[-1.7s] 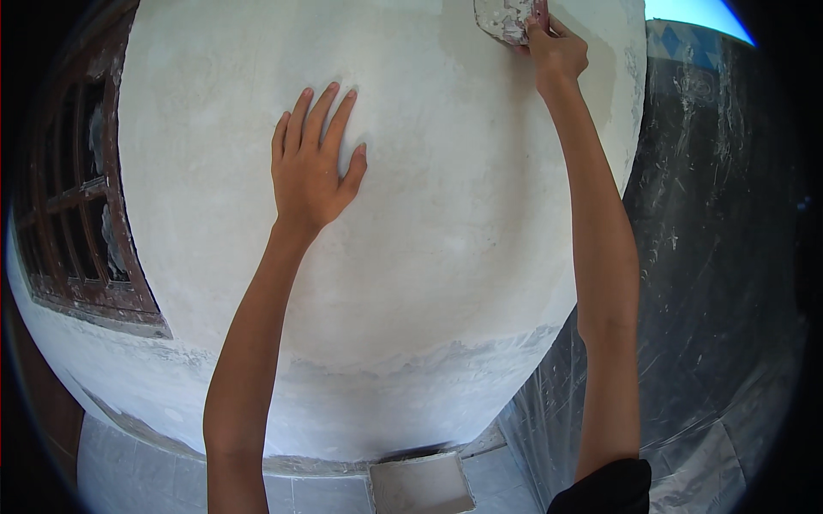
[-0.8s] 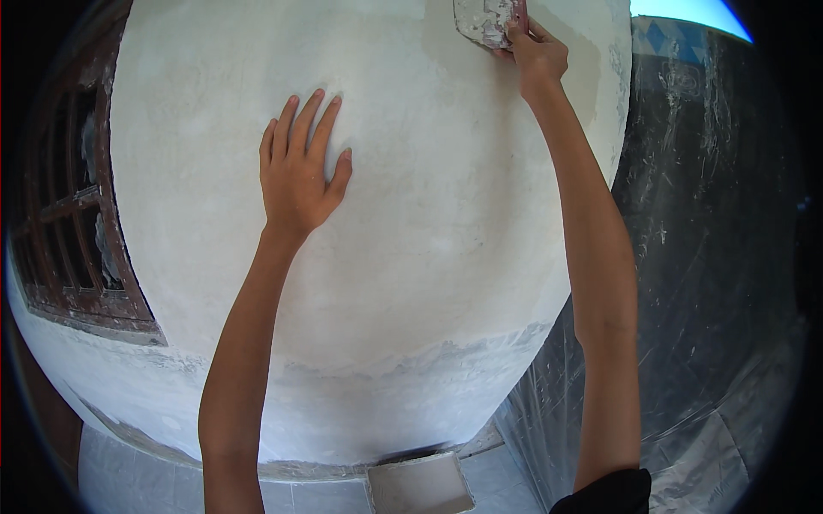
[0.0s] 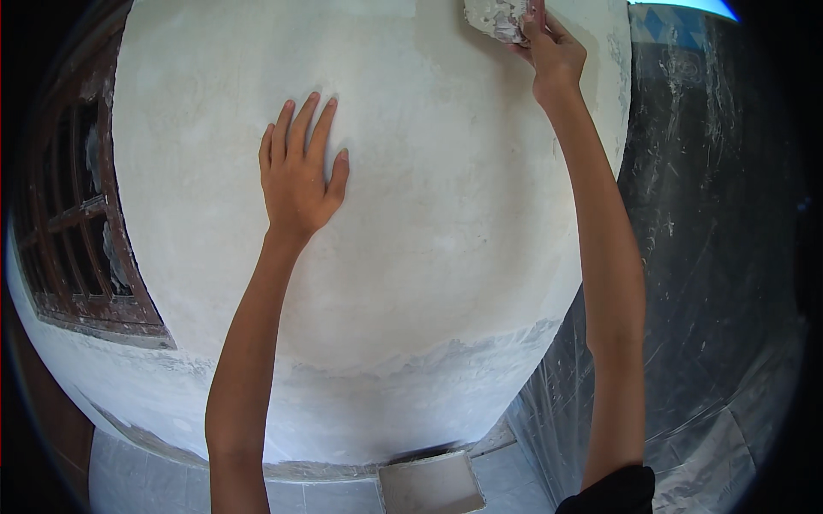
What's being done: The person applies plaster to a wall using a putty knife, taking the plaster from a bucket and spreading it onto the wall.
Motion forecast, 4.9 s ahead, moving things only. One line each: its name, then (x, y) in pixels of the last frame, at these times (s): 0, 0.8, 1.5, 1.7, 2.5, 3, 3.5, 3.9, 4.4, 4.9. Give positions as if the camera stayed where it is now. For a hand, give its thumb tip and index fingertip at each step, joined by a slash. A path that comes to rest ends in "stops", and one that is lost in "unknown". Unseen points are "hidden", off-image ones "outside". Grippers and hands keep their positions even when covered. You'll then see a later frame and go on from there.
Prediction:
red plaster-covered putty knife: (503, 17) (556, 35) (462, 41) (540, 45) (532, 73) (520, 284) (456, 450) (444, 500) (419, 487) (405, 491)
left hand: (332, 151)/(330, 102) (337, 150)/(335, 103) (333, 149)/(330, 101) (338, 146)/(334, 100) (347, 146)/(340, 101) (349, 297)/(337, 254) (377, 470)/(362, 448) outside/(376, 503) outside/(381, 510) outside/(385, 507)
right hand: (521, 23)/(532, 16) (553, 39)/(564, 36) (491, 44)/(502, 35) (536, 50)/(549, 48) (541, 86)/(553, 86) (533, 299)/(540, 288) (466, 454)/(470, 443) (447, 503)/(453, 495) (420, 491)/(423, 480) (411, 492)/(406, 484)

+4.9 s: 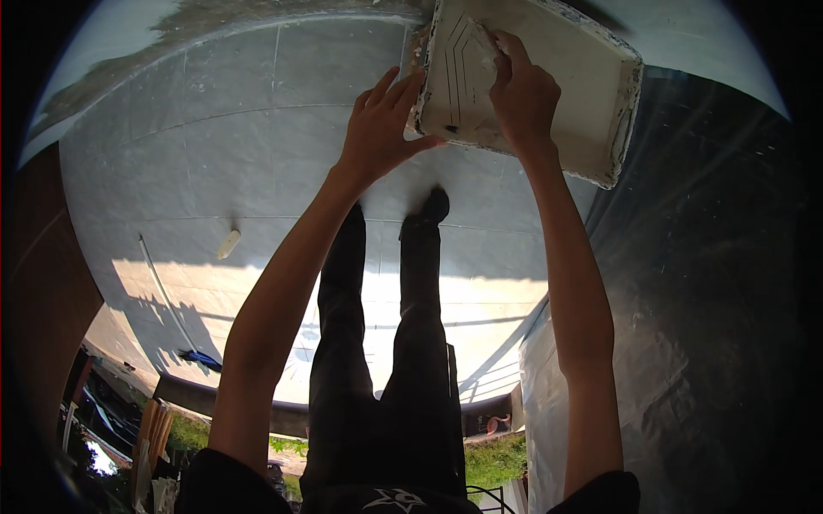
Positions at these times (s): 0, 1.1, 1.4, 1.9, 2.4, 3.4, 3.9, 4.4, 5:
red plaster-covered putty knife: (490, 51) (473, 106) (519, 78) hidden hidden hidden hidden hidden hidden
left hand: (442, 142)/(423, 72) (440, 146)/(419, 74) (414, 134)/(399, 60) unknown
right hand: (502, 61)/(501, 37) (481, 95)/(469, 71) (544, 81)/(532, 52) unknown

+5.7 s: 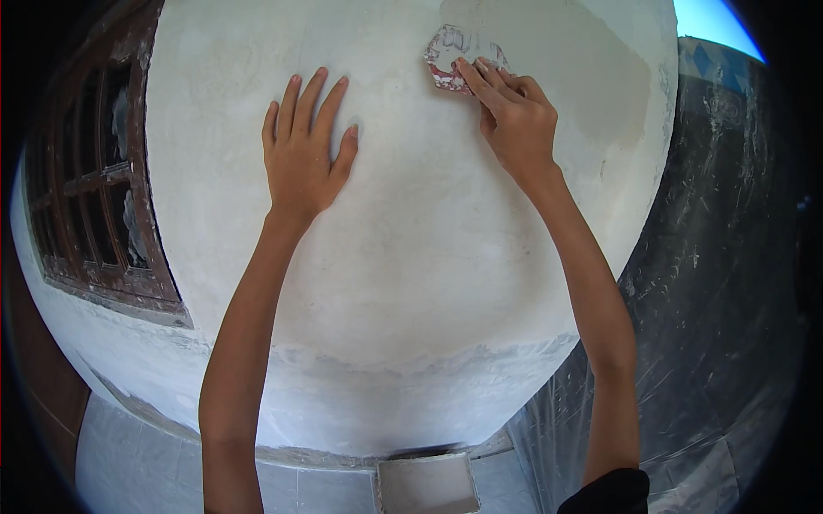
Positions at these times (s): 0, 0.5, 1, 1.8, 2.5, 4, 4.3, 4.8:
red plaster-covered putty knife: (460, 60) (462, 53) (464, 45) (494, 9) (464, 62) (475, 23) (545, 30) (544, 27)
right hand: (496, 94)/(461, 60) (495, 87)/(464, 54) (495, 77)/(461, 43) (520, 42)/(492, 2) (497, 95)/(465, 62) (499, 20)/(505, 13) (556, 32)/(563, 30) (550, 32)/(564, 35)

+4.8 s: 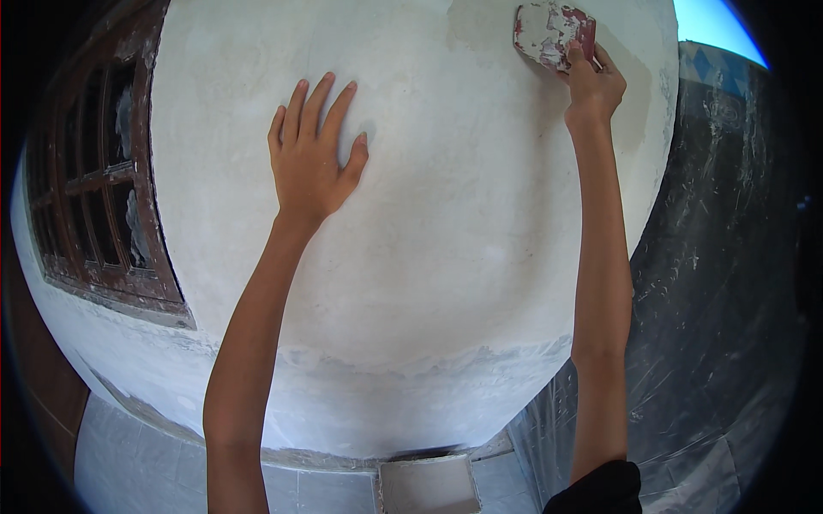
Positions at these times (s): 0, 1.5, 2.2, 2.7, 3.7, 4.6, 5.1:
red plaster-covered putty knife: (553, 35) (498, 23) (560, 30) (559, 26) (523, 317) (436, 500) (428, 496)
right hand: (559, 41)/(571, 43) (533, 18)/(538, 11) (568, 34)/(582, 35) (565, 34)/(578, 36) (535, 324)/(540, 314) (437, 504)/(444, 498) (431, 499)/(437, 492)

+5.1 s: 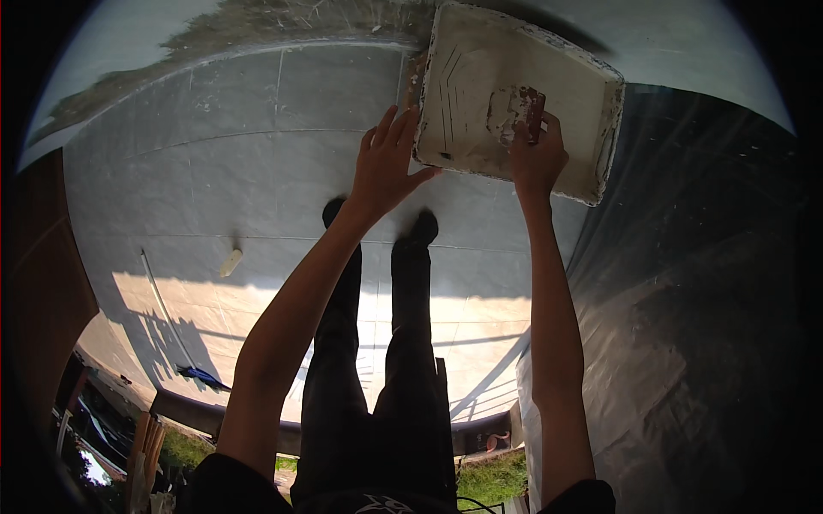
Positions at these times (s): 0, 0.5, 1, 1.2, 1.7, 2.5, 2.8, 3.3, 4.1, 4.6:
red plaster-covered putty knife: (516, 114) (489, 108) (450, 151) (456, 140) (516, 106) hidden hidden hidden hidden hidden
left hand: (438, 171)/(415, 110) (437, 170)/(416, 111) (436, 171)/(416, 109) (435, 172)/(415, 111) (407, 158)/(388, 92) unknown
right hand: (520, 125)/(534, 115) (498, 123)/(499, 106) (477, 154)/(460, 136) (467, 135)/(456, 116) (541, 105)/(532, 89) unknown

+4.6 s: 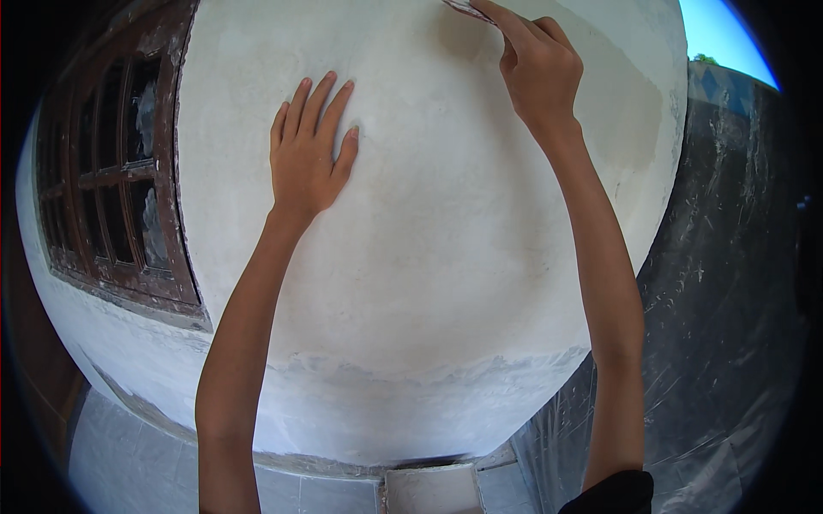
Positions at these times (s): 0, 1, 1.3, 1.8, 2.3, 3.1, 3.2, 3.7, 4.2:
red plaster-covered putty knife: (471, 10) (483, 40) (486, 36) (484, 28) (466, 15) (438, 95) (471, 35) (464, 33) (458, 69)
right hand: (510, 48)/(475, 16) (514, 81)/(481, 47) (516, 84)/(485, 46) (514, 62)/(482, 26) (493, 45)/(469, 16) (481, 111)/(448, 84) (508, 71)/(476, 36) (501, 67)/(473, 37) (494, 98)/(466, 68)

